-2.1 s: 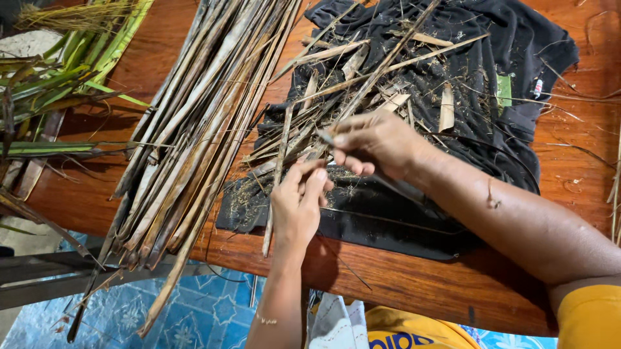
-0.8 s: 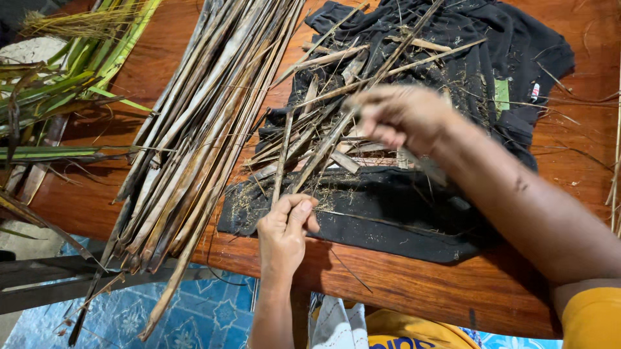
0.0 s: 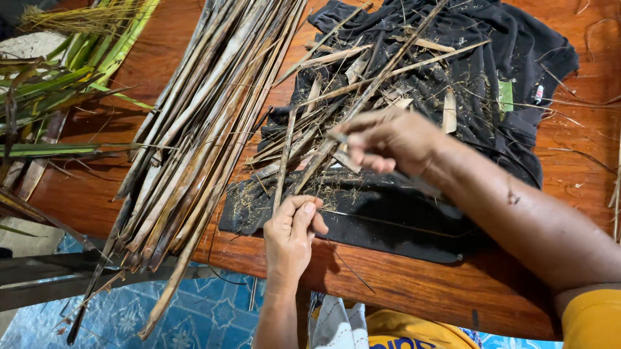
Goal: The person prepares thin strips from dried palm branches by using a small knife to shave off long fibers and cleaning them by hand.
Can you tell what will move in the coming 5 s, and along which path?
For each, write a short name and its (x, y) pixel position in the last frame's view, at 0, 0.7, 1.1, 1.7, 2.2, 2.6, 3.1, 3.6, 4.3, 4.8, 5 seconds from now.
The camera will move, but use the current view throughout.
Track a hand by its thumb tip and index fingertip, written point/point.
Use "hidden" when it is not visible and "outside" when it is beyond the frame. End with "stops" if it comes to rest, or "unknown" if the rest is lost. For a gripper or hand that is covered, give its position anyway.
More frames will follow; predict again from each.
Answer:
small knife: (393, 169) (381, 183) (375, 202) (387, 169) (369, 201) (449, 119) (422, 123) (373, 193) (405, 142) (367, 186) (369, 175)
thin dried palm strip: (325, 160) (326, 165) (320, 176) (326, 167) (315, 180) (294, 180) (255, 181) (328, 138) (352, 121) (327, 129) (329, 134)
left hand: (309, 203)/(321, 206) (314, 200)/(323, 197) (310, 198)/(315, 197) (315, 197)/(322, 190) (307, 197)/(312, 194) (262, 212)/(269, 205) (173, 208)/(171, 210) (318, 155)/(303, 162) (327, 188)/(328, 184) (304, 148)/(308, 143) (314, 148)/(320, 146)
right hand: (355, 142)/(336, 136) (337, 152)/(328, 160) (331, 178)/(314, 176) (351, 143)/(330, 135) (329, 180)/(314, 175) (416, 71)/(400, 46) (396, 74)/(378, 65) (334, 167)/(309, 155) (383, 86)/(379, 69) (333, 162)/(319, 147) (343, 152)/(325, 132)

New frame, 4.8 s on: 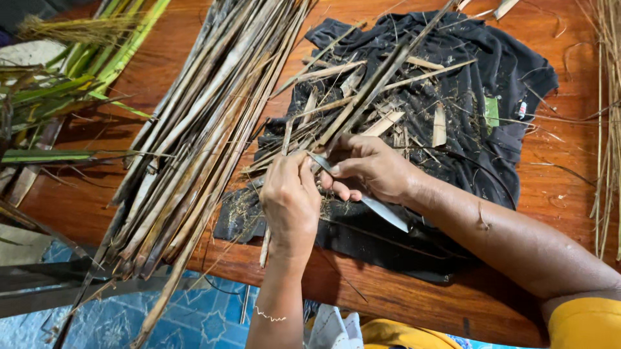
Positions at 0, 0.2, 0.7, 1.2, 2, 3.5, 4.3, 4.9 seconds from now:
small knife: (364, 197) (366, 186) (411, 136) (421, 116) (373, 185) (364, 198) (366, 192) (431, 131)
thin dried palm strip: (325, 141) (327, 145) (327, 159) (316, 162) (321, 165) (321, 170) (322, 175) (307, 171)
left hand: (302, 158)/(307, 154) (313, 159)/(318, 157) (312, 179)/(317, 178) (294, 180)/(300, 175) (314, 176)/(323, 176) (315, 189)/(316, 189) (315, 194)/(318, 193) (286, 224)/(292, 223)
right hand: (331, 172)/(317, 157) (341, 163)/(323, 144) (397, 103)/(388, 93) (413, 76)/(410, 50) (337, 159)/(323, 157) (325, 174)/(316, 172) (326, 170)/(323, 170) (406, 82)/(395, 79)

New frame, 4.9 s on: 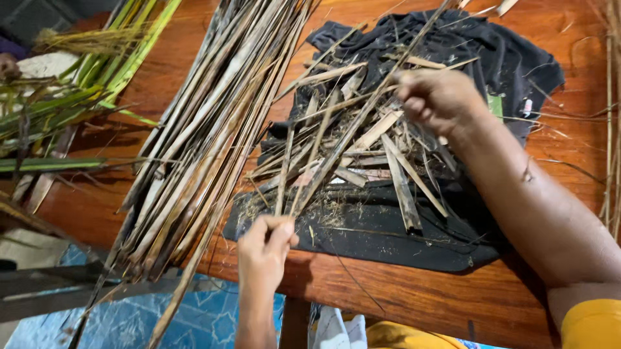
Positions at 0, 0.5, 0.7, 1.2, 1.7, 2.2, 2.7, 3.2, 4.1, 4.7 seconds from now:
small knife: (432, 131) (359, 201) (357, 202) (424, 133) (381, 186) (376, 187) (400, 159) (356, 207) (396, 174) (360, 208)
thin dried palm strip: (309, 174) (308, 181) (313, 185) (318, 194) (300, 186) (322, 181) (325, 191) (302, 184) (323, 172) (310, 180)
left hand: (289, 227)/(295, 226) (305, 194)/(309, 191) (312, 192)/(315, 193) (310, 229)/(313, 227) (299, 198)/(305, 196) (319, 197)/(325, 198) (313, 225)/(321, 225) (294, 202)/(302, 203) (308, 207)/(309, 209) (297, 206)/(301, 205)
right hand: (405, 83)/(393, 81) (323, 188)/(306, 178) (320, 189)/(304, 180) (403, 78)/(387, 76) (337, 164)/(323, 159) (336, 166)/(321, 164) (357, 125)/(343, 125) (319, 194)/(303, 189) (341, 138)/(330, 146) (320, 195)/(299, 189)

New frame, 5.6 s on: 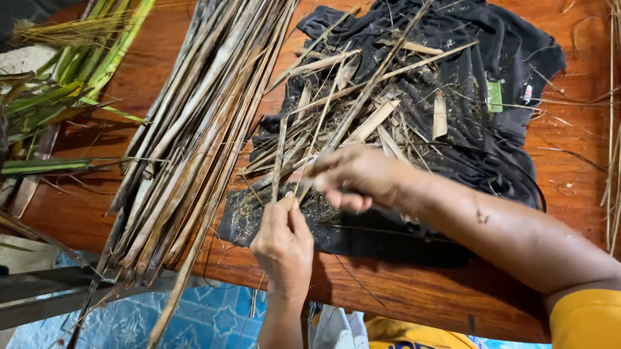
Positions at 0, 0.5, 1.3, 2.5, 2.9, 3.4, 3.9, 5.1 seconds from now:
small knife: (364, 203) (396, 167) (351, 201) (345, 204) (409, 144) (398, 155) (375, 181) (363, 200)
thin dried palm strip: (300, 179) (317, 181) (308, 180) (313, 173) (323, 181) (293, 158) (297, 159) (315, 159)
left hand: (292, 199)/(293, 199) (302, 217)/(305, 216) (295, 215)/(298, 216) (303, 205)/(310, 206) (302, 237)/(306, 234) (286, 211)/(294, 209) (289, 205)/(299, 204) (296, 203)/(305, 200)
right hand: (313, 183)/(300, 185) (341, 125)/(333, 130) (316, 195)/(294, 187) (312, 195)/(302, 192) (360, 100)/(350, 104) (365, 105)/(351, 99) (332, 148)/(316, 150) (320, 175)/(304, 177)

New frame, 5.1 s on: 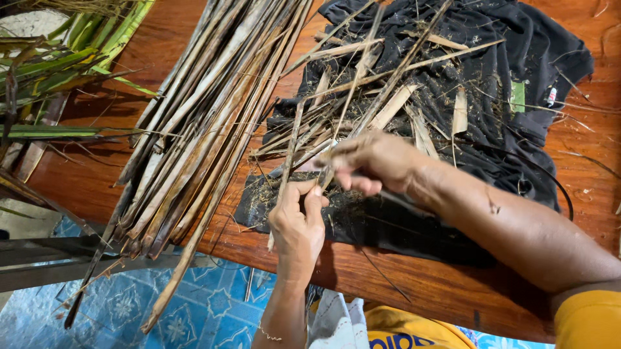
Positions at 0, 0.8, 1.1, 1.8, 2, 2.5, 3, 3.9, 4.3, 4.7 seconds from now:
small knife: (378, 190) (372, 201) (391, 180) (392, 164) (368, 206) (370, 201) (367, 207) (394, 162) (393, 164) (379, 198)
thin dried palm strip: (333, 145) (335, 139) (336, 141) (334, 139) (333, 140) (324, 141) (334, 136) (315, 161) (319, 156) (319, 154)
left hand: (310, 188)/(318, 186) (310, 187)/(312, 185) (313, 188)/(314, 184) (305, 198)/(309, 191) (304, 192)/(306, 187) (303, 187)/(299, 187) (307, 190)/(304, 192) (297, 206)/(289, 193) (308, 181)/(315, 172) (307, 177)/(313, 169)
right hand: (337, 162)/(320, 163) (330, 178)/(322, 186) (348, 141)/(337, 140) (355, 130)/(341, 121) (326, 185)/(310, 185) (330, 181)/(310, 173) (324, 182)/(308, 174) (360, 116)/(340, 105) (356, 121)/(339, 114) (339, 156)/(321, 150)

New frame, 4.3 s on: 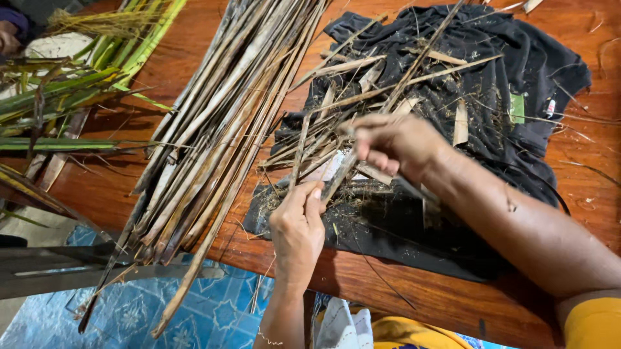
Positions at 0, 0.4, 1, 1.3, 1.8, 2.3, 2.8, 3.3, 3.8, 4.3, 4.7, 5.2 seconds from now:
small knife: (396, 174) (383, 207) (415, 171) (395, 189) (382, 202) (400, 175) (390, 195) (378, 211) (371, 214) (400, 186) (439, 156) (401, 186)
thin dried palm strip: (325, 167) (325, 165) (328, 157) (335, 160) (338, 159) (343, 160) (339, 155) (330, 150) (334, 152) (326, 157) (330, 170) (344, 173)
left hand: (314, 191)/(321, 183) (313, 187)/(319, 179) (312, 192)/(319, 189) (318, 193)/(325, 187) (325, 185)/(328, 185) (330, 183)/(330, 179) (317, 194)/(328, 194) (314, 191)/(323, 191) (315, 196)/(326, 198) (303, 210)/(316, 208) (301, 231)/(314, 234) (313, 227)/(329, 231)
right hand: (360, 134)/(344, 127) (344, 167)/(327, 161) (369, 136)/(356, 126) (349, 151)/(332, 148) (341, 171)/(333, 170) (365, 127)/(358, 124) (348, 157)/(334, 153) (333, 182)/(319, 171) (329, 194)/(315, 185) (361, 144)/(343, 139) (391, 114)/(373, 90) (356, 151)/(339, 154)

